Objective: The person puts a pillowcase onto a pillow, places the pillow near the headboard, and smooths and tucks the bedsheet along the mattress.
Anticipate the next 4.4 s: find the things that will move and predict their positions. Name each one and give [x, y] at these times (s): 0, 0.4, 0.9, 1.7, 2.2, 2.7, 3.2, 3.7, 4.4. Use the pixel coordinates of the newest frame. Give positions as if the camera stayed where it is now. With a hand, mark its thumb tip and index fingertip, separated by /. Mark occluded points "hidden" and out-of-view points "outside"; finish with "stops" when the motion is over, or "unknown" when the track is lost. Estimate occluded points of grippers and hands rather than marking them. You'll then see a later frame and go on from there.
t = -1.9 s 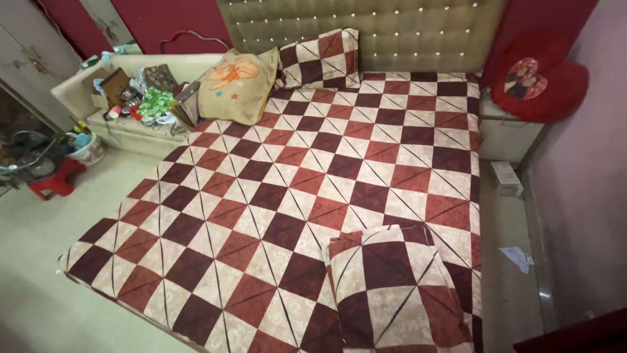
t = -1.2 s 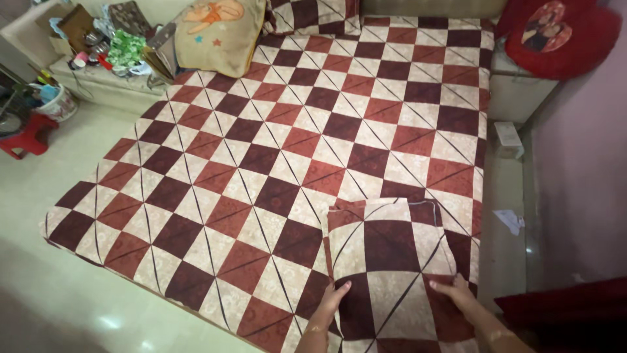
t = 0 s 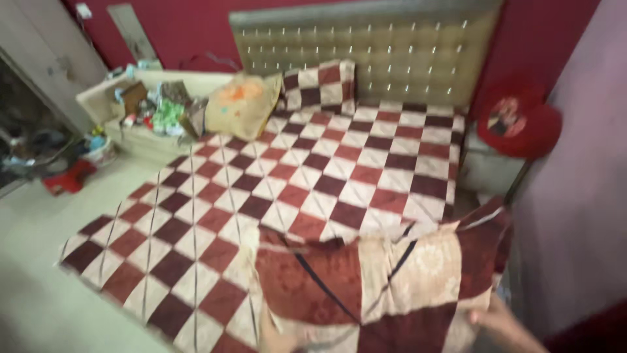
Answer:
pillow in checkered pillowcase: [380, 289] [421, 304] [388, 286] [432, 283] [445, 274] [384, 257] [350, 302] [334, 300] [392, 256]
left hand: [304, 316]/[281, 277] [318, 302]/[297, 278] [298, 262]/[276, 237] [323, 329]/[311, 303] [306, 343]/[305, 327] [295, 346]/[299, 333] [351, 282]/[354, 286] [343, 329]/[340, 304] [386, 308]/[383, 305]
right hand: [471, 308]/[462, 277] [493, 268]/[497, 240] [477, 221]/[530, 186] [463, 256]/[494, 231] [505, 225]/[548, 199] [378, 184]/[400, 144] [390, 319]/[400, 281] [403, 332]/[397, 297] outside/[423, 320]

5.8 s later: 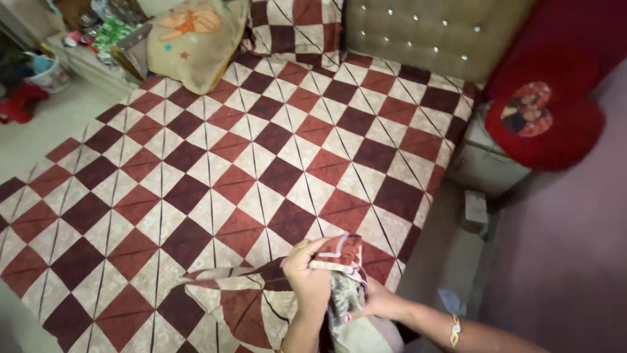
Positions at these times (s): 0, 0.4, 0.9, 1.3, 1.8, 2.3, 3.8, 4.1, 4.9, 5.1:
pillow in checkered pillowcase: [279, 299] [308, 238] [393, 53] [388, 132] [384, 136] [390, 133] [360, 175] [361, 179] [377, 131] [363, 127]
left hand: [330, 249]/[328, 238] [392, 181]/[395, 170] [480, 36]/[472, 22] [356, 205]/[360, 203] [371, 191]/[373, 181] [400, 194]/[405, 189] [389, 250]/[383, 244] [387, 250]/[384, 239] [443, 142]/[442, 140] [424, 178]/[426, 158]
right hand: [346, 319]/[339, 267] [368, 246]/[362, 231] [410, 117]/[408, 99] [419, 184]/[406, 165] [425, 188]/[426, 177] [425, 136]/[421, 139] [392, 224]/[379, 192] [398, 230]/[397, 216] [385, 169]/[385, 164] [399, 178]/[393, 182]

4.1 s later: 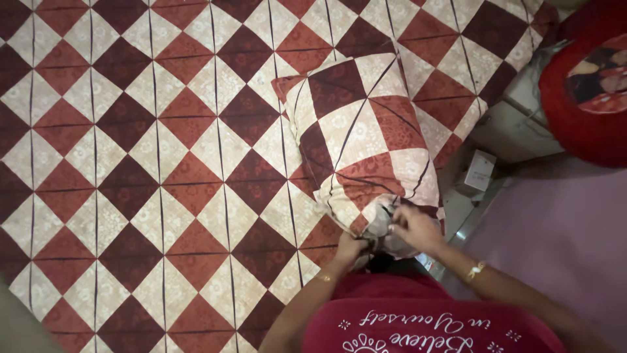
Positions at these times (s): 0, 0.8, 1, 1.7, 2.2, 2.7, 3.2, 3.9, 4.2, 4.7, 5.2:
pillow in checkered pillowcase: [361, 147] [400, 98] [382, 81] [370, 102] [366, 112] [360, 124] [364, 109] [354, 127] [358, 118] [354, 136] [340, 103]
left hand: [370, 242]/[369, 226] [506, 181]/[505, 172] [448, 205]/[462, 174] [356, 193]/[358, 192] [401, 223]/[403, 223] [378, 244]/[385, 227] [382, 217]/[376, 215] [343, 232]/[340, 221] [325, 143]/[322, 136] [281, 130]/[280, 136] [253, 113]/[243, 108]
right hand: [389, 233]/[393, 213] [395, 146]/[398, 134] [410, 163]/[401, 161] [390, 237]/[378, 218] [379, 156]/[379, 147] [414, 209]/[404, 201] [445, 185]/[465, 173] [429, 165]/[447, 154] [411, 131]/[408, 128] [415, 188]/[393, 173] [403, 171]/[382, 162]

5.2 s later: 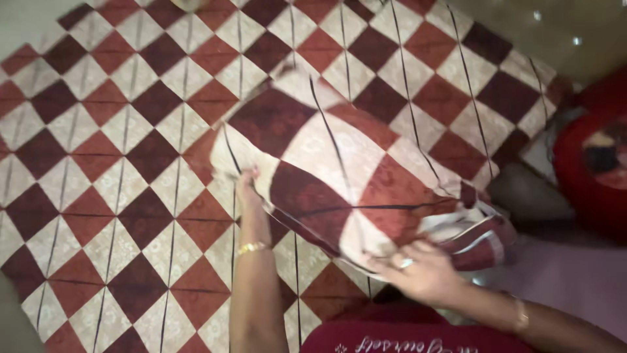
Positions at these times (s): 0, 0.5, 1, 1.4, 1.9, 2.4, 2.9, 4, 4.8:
pillow in checkered pillowcase: [338, 176] [329, 174] [331, 169] [332, 168] [330, 174] [358, 170] [376, 154] [369, 178] [372, 168]
left hand: [254, 170]/[246, 164] [358, 266]/[350, 247] [331, 248]/[324, 246] [331, 256]/[336, 254] [375, 264]/[378, 264] [445, 274]/[441, 242] [364, 259]/[365, 240] [403, 310]/[406, 270] [388, 222]/[389, 207]
right hand: [392, 268]/[370, 258] [401, 284]/[384, 272] [380, 272]/[361, 256] [373, 262]/[363, 241] [356, 224]/[352, 206] [403, 230]/[404, 222] [380, 244]/[372, 242] [442, 242]/[432, 239] [459, 208]/[490, 193]

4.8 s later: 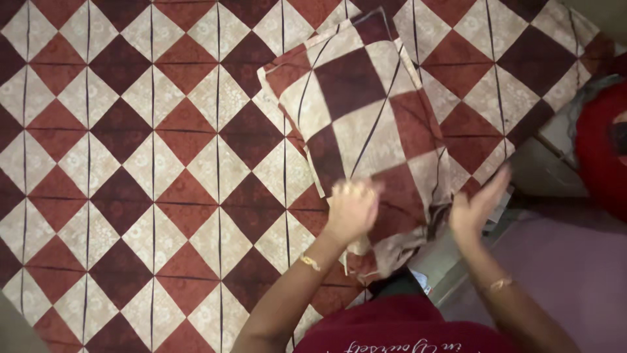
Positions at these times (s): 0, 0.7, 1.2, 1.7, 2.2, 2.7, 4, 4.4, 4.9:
pillow in checkered pillowcase: [362, 142] [363, 160] [306, 243] [285, 255] [266, 265] [277, 259] stops
left hand: [378, 203]/[379, 187] [341, 252]/[335, 243] [233, 262]/[219, 247] [304, 308]/[285, 284] [240, 251]/[208, 242] [201, 234]/[154, 234] [289, 276]/[243, 255] stops
right hand: [458, 188]/[496, 173] [431, 183]/[430, 180] [380, 286]/[369, 278] [293, 255]/[282, 223] [234, 254]/[220, 225] [204, 223]/[186, 195] [250, 186]/[247, 181] [252, 190]/[246, 182] [262, 200]/[246, 188]

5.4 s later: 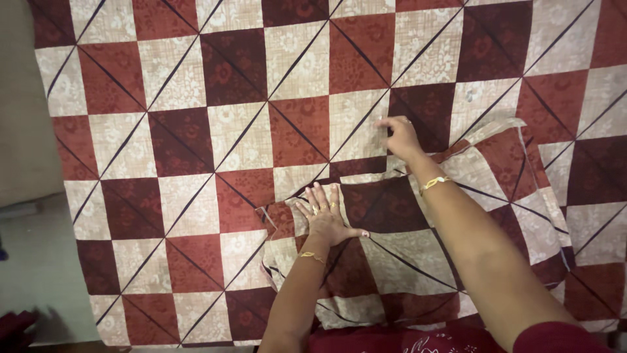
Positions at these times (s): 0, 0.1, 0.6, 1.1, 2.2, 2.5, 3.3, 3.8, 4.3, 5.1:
pillow in checkered pillowcase: [416, 230] [416, 230] [416, 230] [416, 230] [416, 230] [416, 230] [568, 209] [476, 180] [485, 174] [567, 200]
left hand: [368, 237]/[331, 184] [368, 236]/[331, 183] [367, 236]/[331, 183] [370, 233]/[333, 181] [374, 227]/[337, 176] [380, 233]/[338, 179] [401, 323]/[410, 311] [348, 239]/[330, 229] [352, 236]/[357, 225] outside
right hand: [383, 142]/[380, 121] [383, 141]/[383, 118] [382, 143]/[382, 120] [366, 155]/[358, 139] [282, 215]/[272, 206] [413, 184]/[420, 166] outside [461, 267]/[456, 252] [402, 290]/[404, 255] [499, 273]/[485, 264]

